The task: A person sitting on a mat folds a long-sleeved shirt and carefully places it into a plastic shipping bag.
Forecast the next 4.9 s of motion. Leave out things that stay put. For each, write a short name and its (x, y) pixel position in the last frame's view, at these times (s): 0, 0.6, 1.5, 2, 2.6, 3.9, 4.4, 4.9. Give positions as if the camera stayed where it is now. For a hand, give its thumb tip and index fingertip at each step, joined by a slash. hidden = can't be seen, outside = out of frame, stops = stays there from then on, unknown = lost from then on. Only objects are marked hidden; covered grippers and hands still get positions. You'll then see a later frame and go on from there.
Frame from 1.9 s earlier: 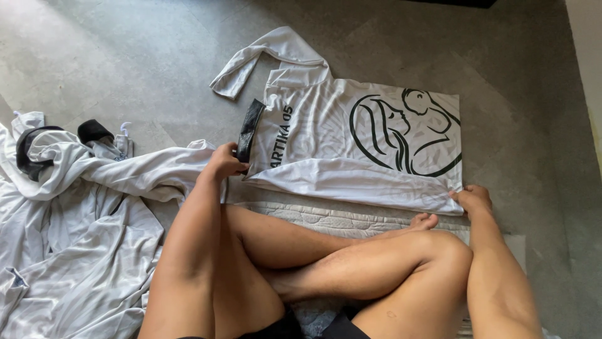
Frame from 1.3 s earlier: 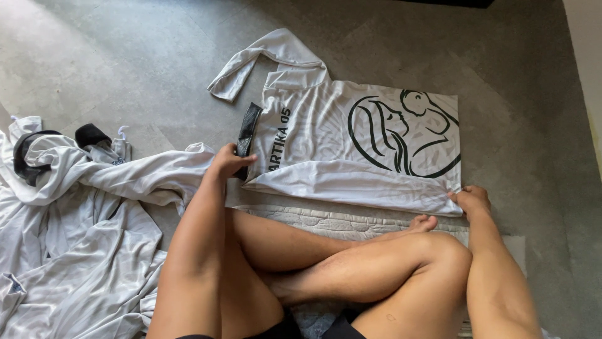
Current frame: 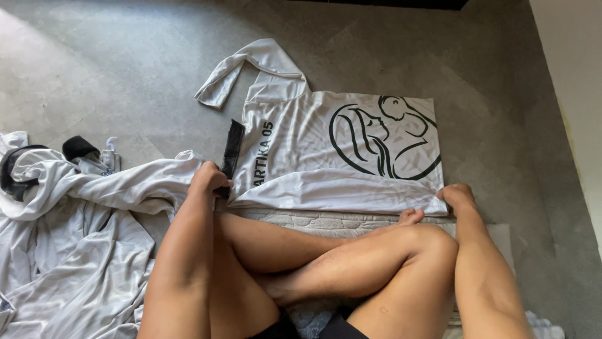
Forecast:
left hand: (236, 186)/(223, 179) (235, 149)/(215, 138) (260, 84)/(257, 82) (260, 72)/(259, 73) (261, 102)/(253, 102) (281, 126)/(277, 111) (300, 150)/(303, 147) (257, 115)/(245, 109)
right hand: (438, 195)/(442, 192) (439, 171)/(450, 166) (422, 105)/(423, 96) (431, 109)/(432, 103) (430, 134)/(430, 132) (425, 141)/(422, 139) stops

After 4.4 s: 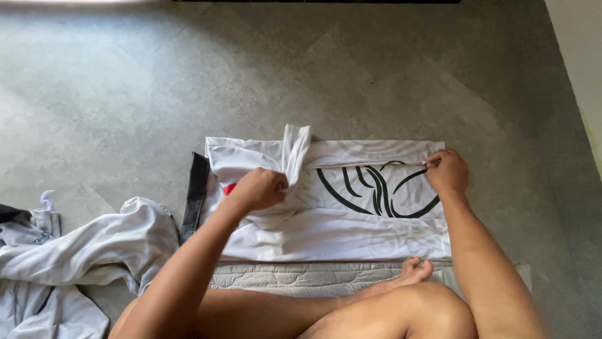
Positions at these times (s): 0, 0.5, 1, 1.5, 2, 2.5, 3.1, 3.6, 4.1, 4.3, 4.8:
left hand: (280, 194)/(284, 188) (224, 152)/(209, 146) (214, 150)/(196, 141) (210, 154)/(212, 147) (230, 166)/(219, 137) (223, 162)/(215, 148) (259, 164)/(239, 143) (211, 146)/(208, 143) (204, 142)/(197, 132) (269, 172)/(265, 164) (313, 227)/(316, 219)
right hand: (430, 166)/(428, 163) (431, 166)/(427, 164) (431, 166)/(429, 164) (439, 173)/(436, 171) (439, 171)/(436, 167) (421, 167)/(428, 155) (397, 163)/(407, 144) (397, 163)/(408, 143) (395, 164)/(407, 143) (394, 166)/(407, 144) (335, 246)/(321, 204)

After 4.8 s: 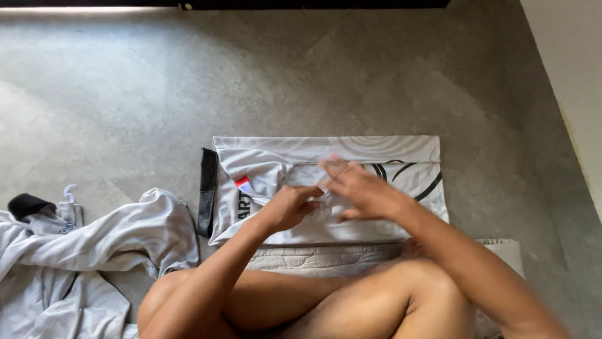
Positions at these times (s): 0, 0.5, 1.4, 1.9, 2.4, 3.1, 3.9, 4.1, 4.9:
left hand: (318, 207)/(321, 199) (251, 209)/(250, 200) (247, 187)/(247, 178) (252, 186)/(247, 179) (249, 182)/(245, 175) (247, 172)/(242, 167) (233, 173)/(236, 161) (230, 176)/(231, 159) (228, 167)/(225, 147)
right hand: (339, 222)/(325, 185) (335, 194)/(329, 188) (390, 187)/(387, 178) (385, 193)/(378, 185) (379, 188)/(380, 186) (402, 162)/(400, 159) (401, 180)/(402, 160) (424, 156)/(434, 141) (426, 145)/(453, 132)

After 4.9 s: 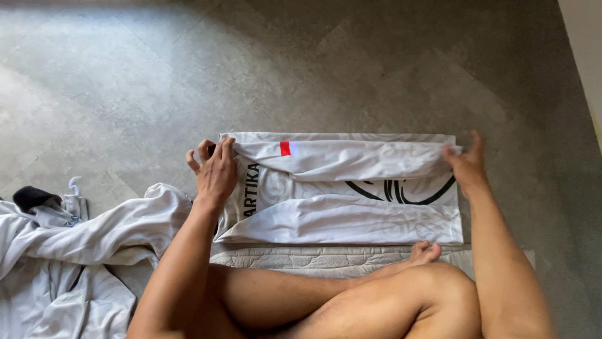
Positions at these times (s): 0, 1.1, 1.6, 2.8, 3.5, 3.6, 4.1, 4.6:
left hand: (234, 162)/(231, 141) (243, 163)/(240, 146) (249, 165)/(241, 145) (254, 170)/(244, 145) (271, 179)/(271, 151) (275, 182)/(271, 152) stops
right hand: (442, 146)/(471, 132) (449, 153)/(468, 139) (445, 163)/(442, 157) (439, 167)/(442, 151) (396, 162)/(392, 157) (364, 175)/(356, 169) (311, 184)/(307, 182) (306, 188)/(307, 191)

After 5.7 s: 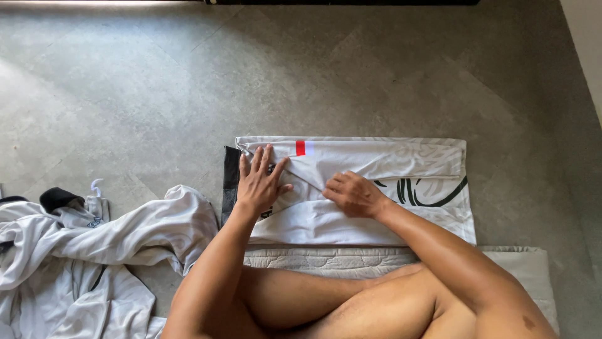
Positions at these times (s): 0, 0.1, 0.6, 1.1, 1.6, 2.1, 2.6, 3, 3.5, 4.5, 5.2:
left hand: (293, 185)/(286, 159) (293, 186)/(286, 158) (294, 186)/(287, 158) (291, 184)/(285, 157) (289, 182)/(280, 159) (287, 179)/(275, 156) (284, 178)/(273, 156) (305, 188)/(303, 153) (347, 193)/(349, 166) (252, 153)/(250, 152) (245, 144)/(238, 146)
right hand: (331, 193)/(330, 196) (327, 195)/(322, 189) (358, 175)/(360, 166) (406, 169)/(409, 149) (416, 170)/(425, 148) (421, 163)/(439, 144) (439, 155)/(447, 142) (463, 192)/(470, 187) (466, 211)/(475, 200) (452, 166)/(461, 168) (455, 163)/(463, 165)

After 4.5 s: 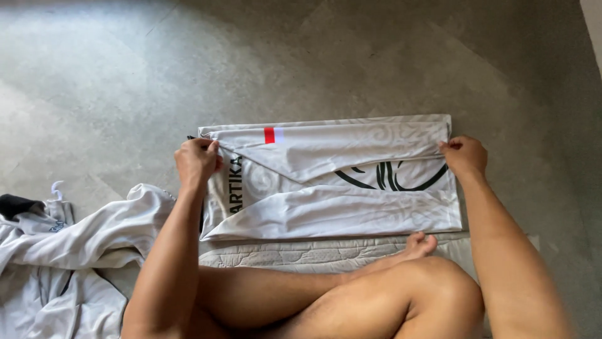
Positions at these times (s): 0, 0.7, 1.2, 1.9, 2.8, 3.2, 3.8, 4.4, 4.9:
left hand: (219, 145)/(218, 144) (208, 136)/(202, 139) (208, 133)/(203, 137) (219, 138)/(207, 142) (210, 128)/(211, 137) (229, 139)/(220, 141) (227, 143)/(220, 145) (225, 148)/(202, 141) (233, 147)/(214, 131)
right hand: (439, 146)/(449, 147) (442, 142)/(451, 144) (450, 141)/(451, 145) (446, 139)/(452, 142) (440, 137)/(441, 131) (439, 137)/(441, 132) (445, 136)/(446, 130) (444, 141)/(454, 132) (393, 147)/(395, 125)

